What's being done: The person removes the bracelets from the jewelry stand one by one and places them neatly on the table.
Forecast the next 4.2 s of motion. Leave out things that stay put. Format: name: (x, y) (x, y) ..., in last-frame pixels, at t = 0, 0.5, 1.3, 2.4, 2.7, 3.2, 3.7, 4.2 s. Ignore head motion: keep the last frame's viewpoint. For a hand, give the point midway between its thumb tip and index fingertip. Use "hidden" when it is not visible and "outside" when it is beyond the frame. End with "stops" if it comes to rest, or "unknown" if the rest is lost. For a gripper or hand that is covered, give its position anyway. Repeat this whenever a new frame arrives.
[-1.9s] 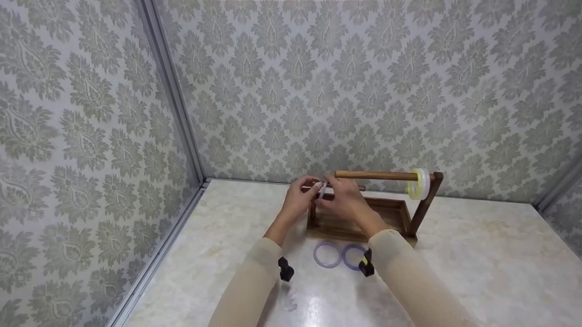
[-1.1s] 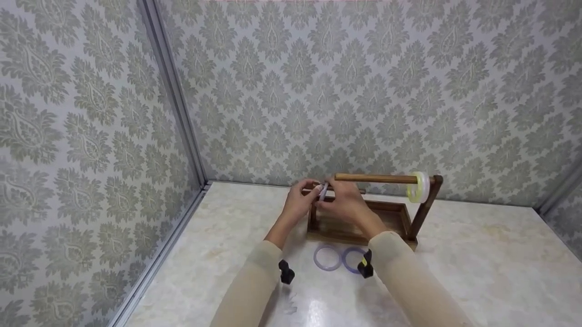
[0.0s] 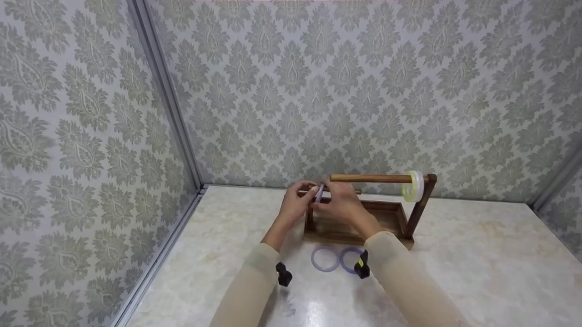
pale lavender bracelet: (319, 193) (321, 194) (338, 196) (366, 212) (370, 225) (382, 245) (386, 257) (385, 259)
right hand: (311, 192) (312, 190) (328, 191) (358, 208) (361, 221) (374, 241) (378, 253) (377, 256)

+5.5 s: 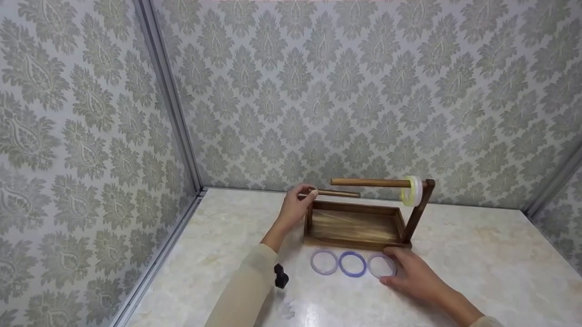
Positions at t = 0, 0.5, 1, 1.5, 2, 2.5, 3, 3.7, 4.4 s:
left hand: (312, 189) (312, 188) (312, 188) (313, 188) (309, 183) (325, 159) (391, 185) (412, 179) (409, 185)
right hand: (375, 262) (375, 261) (375, 261) (381, 257) (410, 241) (451, 210) (434, 185) (418, 178) (416, 178)

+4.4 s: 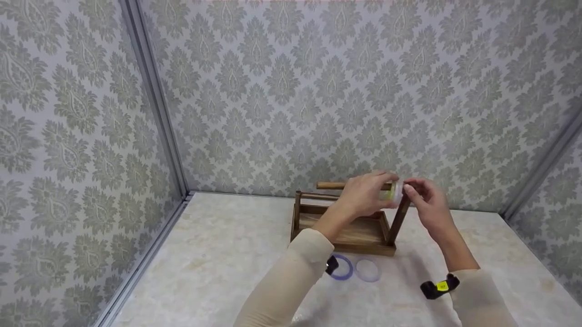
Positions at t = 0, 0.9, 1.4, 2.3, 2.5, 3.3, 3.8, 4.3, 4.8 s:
yellow bracelet: (390, 192) (390, 195) (391, 194) (386, 193) (376, 192) (343, 191) (329, 192) (321, 193) (312, 194)
left hand: (392, 189) (390, 192) (389, 191) (383, 190) (375, 189) (344, 190) (330, 191) (321, 191) (314, 194)

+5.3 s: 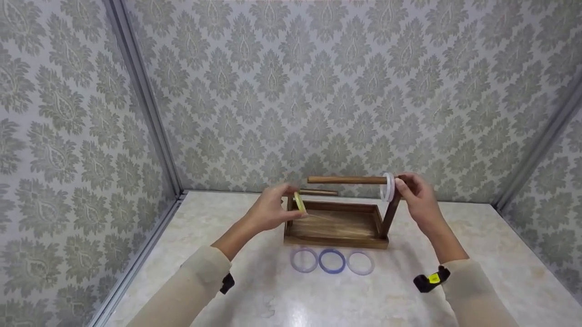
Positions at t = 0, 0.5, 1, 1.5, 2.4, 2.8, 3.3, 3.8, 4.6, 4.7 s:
yellow bracelet: (300, 203) (297, 223) (299, 245) (294, 266) (293, 281) (295, 281) (295, 283) (298, 286) stops
left hand: (298, 200) (296, 220) (298, 242) (294, 263) (291, 275) (293, 275) (292, 280) (294, 283) stops

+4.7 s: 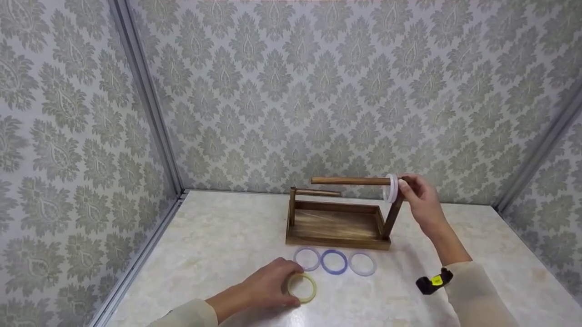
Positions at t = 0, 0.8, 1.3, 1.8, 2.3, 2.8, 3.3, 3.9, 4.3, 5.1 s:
left hand: (297, 285) (298, 286) (298, 287) (298, 284) (315, 263) (345, 249) (379, 206) (388, 182) stops

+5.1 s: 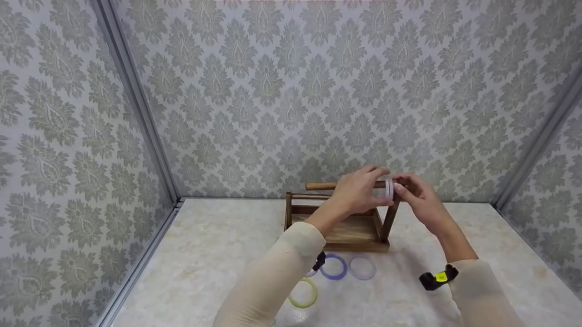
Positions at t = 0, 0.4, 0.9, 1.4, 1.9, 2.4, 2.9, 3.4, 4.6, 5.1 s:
white bracelet: (387, 189) (387, 191) (386, 191) (384, 190) (384, 188) (370, 190) (350, 191) (337, 189) (302, 188) (296, 206)
left hand: (385, 184) (385, 186) (384, 187) (383, 186) (382, 185) (369, 189) (352, 192) (338, 189) (302, 188) (295, 205)

